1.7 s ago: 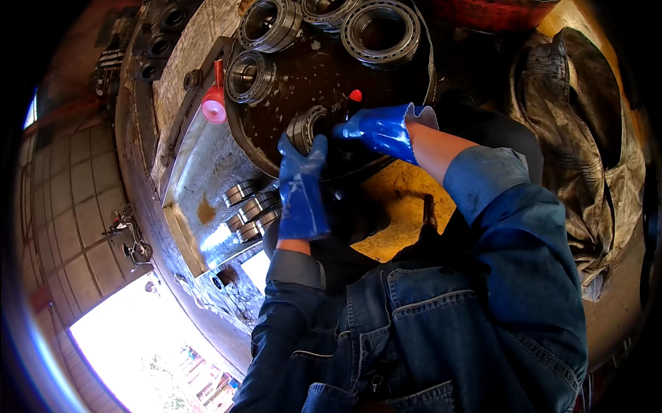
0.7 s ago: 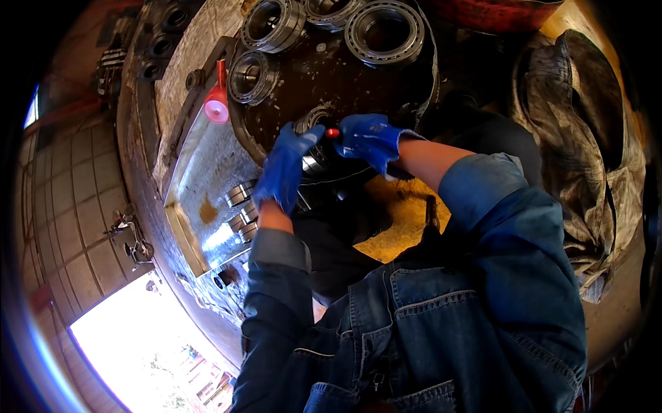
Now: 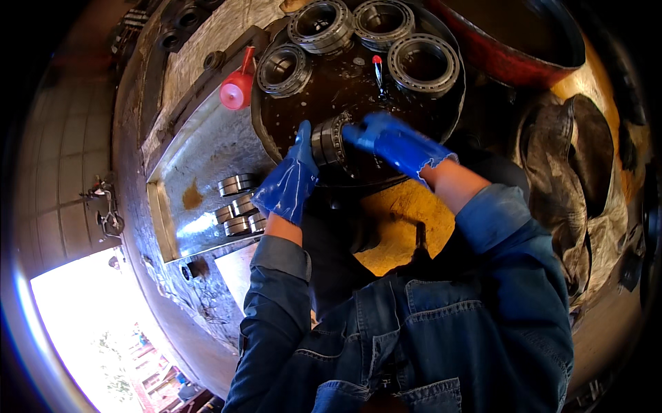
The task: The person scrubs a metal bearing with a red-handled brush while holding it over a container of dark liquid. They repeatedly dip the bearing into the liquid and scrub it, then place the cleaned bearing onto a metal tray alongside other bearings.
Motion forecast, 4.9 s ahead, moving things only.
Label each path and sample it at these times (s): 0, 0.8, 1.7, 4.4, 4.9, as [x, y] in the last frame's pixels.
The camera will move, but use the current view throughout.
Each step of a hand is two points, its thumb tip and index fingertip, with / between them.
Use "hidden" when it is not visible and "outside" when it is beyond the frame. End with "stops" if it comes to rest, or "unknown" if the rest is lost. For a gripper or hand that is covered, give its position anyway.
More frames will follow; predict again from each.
steel roller bearing: [330, 141] [356, 125] [381, 112] [379, 103] [377, 106]
left hand: [312, 155]/[307, 123] [307, 126]/[325, 118] [355, 134]/[370, 118] unknown
right hand: [344, 126]/[365, 132] [321, 160]/[336, 153] [381, 130]/[392, 116] [377, 118]/[391, 114] [375, 123]/[389, 117]

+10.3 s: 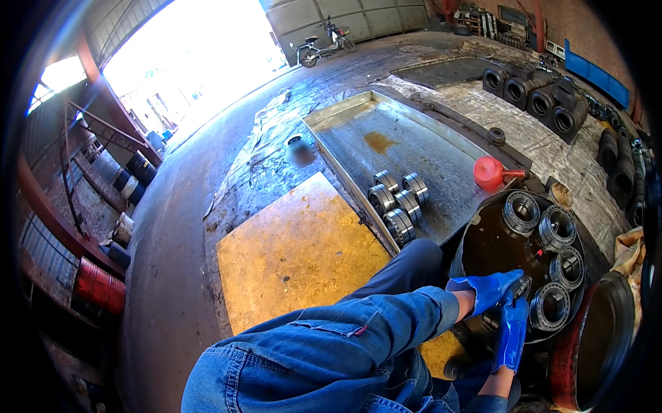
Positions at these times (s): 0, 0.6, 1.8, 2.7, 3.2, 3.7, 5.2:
steel roller bearing: [521, 287] [522, 287] [499, 285] [496, 278] [506, 289] [518, 295] [431, 208]
right hand: [507, 290]/[510, 299] [508, 291]/[511, 302] [482, 277]/[488, 285] [482, 283]/[488, 287] [483, 286]/[487, 290] [510, 309]/[506, 310] [432, 206]/[434, 213]

